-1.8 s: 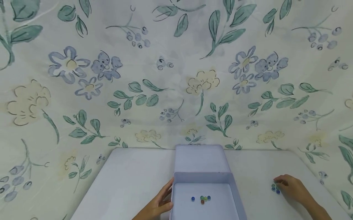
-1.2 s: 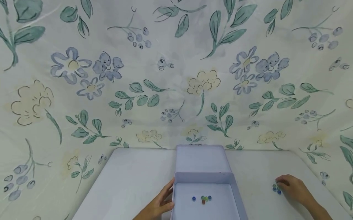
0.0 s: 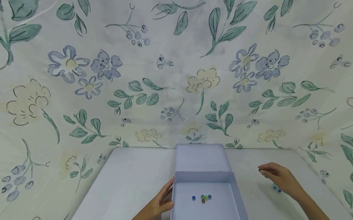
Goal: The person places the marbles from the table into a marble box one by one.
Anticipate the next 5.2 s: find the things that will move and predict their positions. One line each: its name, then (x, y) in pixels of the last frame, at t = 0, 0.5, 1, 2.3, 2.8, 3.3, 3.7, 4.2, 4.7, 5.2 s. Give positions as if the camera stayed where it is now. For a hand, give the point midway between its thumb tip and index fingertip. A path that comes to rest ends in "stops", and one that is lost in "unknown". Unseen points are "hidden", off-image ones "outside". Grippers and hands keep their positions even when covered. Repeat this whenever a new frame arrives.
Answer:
blue glass marble: (260, 170) (249, 169) (236, 169) (200, 171) (194, 180) (190, 186) (188, 192) (188, 197) hidden hidden
right hand: (249, 168) (238, 168) (227, 167) (191, 171) (184, 180) (180, 185) (178, 191) (179, 195) (180, 199) (181, 199)

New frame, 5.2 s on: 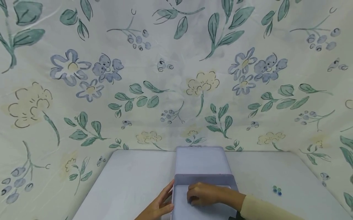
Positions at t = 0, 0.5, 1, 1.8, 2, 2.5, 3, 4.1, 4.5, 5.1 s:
right hand: (181, 201) (181, 202) (179, 196) (183, 187) (186, 187) (198, 181) (211, 177) (262, 179) (267, 184) (265, 188)

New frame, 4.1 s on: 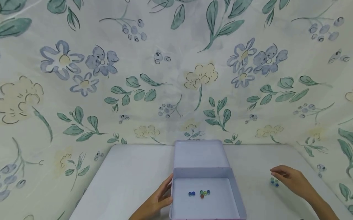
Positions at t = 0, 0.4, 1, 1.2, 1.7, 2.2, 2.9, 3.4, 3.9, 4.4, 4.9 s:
teal glass marble: (272, 179) (272, 179) (272, 179) (271, 178) (271, 179) (270, 180) hidden hidden (268, 174) (261, 170) (248, 167)
right hand: (260, 171) (264, 176) (262, 179) (261, 178) (260, 178) (259, 181) (258, 179) (258, 178) (257, 175) (249, 169) (237, 165)

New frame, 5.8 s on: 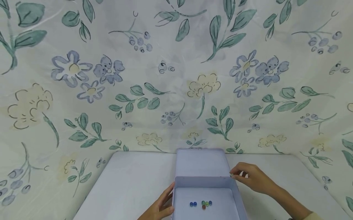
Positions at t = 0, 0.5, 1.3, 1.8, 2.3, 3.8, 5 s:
teal glass marble: (232, 175) (219, 176) (198, 183) (194, 187) (191, 192) hidden (200, 200)
right hand: (222, 175) (208, 176) (188, 183) (184, 187) (181, 192) (183, 197) (186, 194)

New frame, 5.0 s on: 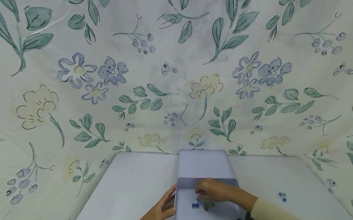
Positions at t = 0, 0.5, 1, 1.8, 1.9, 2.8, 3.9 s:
right hand: (188, 195) (201, 187) (232, 179) (266, 182) (268, 182) (269, 191) (268, 189)

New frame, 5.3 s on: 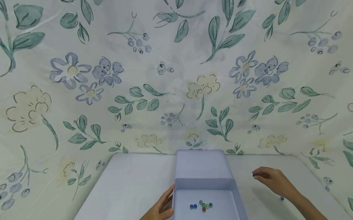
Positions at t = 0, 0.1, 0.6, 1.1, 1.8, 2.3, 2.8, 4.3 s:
blue glass marble: (254, 175) (250, 175) (235, 176) (218, 178) (195, 192) (185, 198) (182, 202) (189, 207)
right hand: (243, 174) (239, 174) (225, 176) (208, 178) (185, 192) (175, 198) (172, 202) (180, 208)

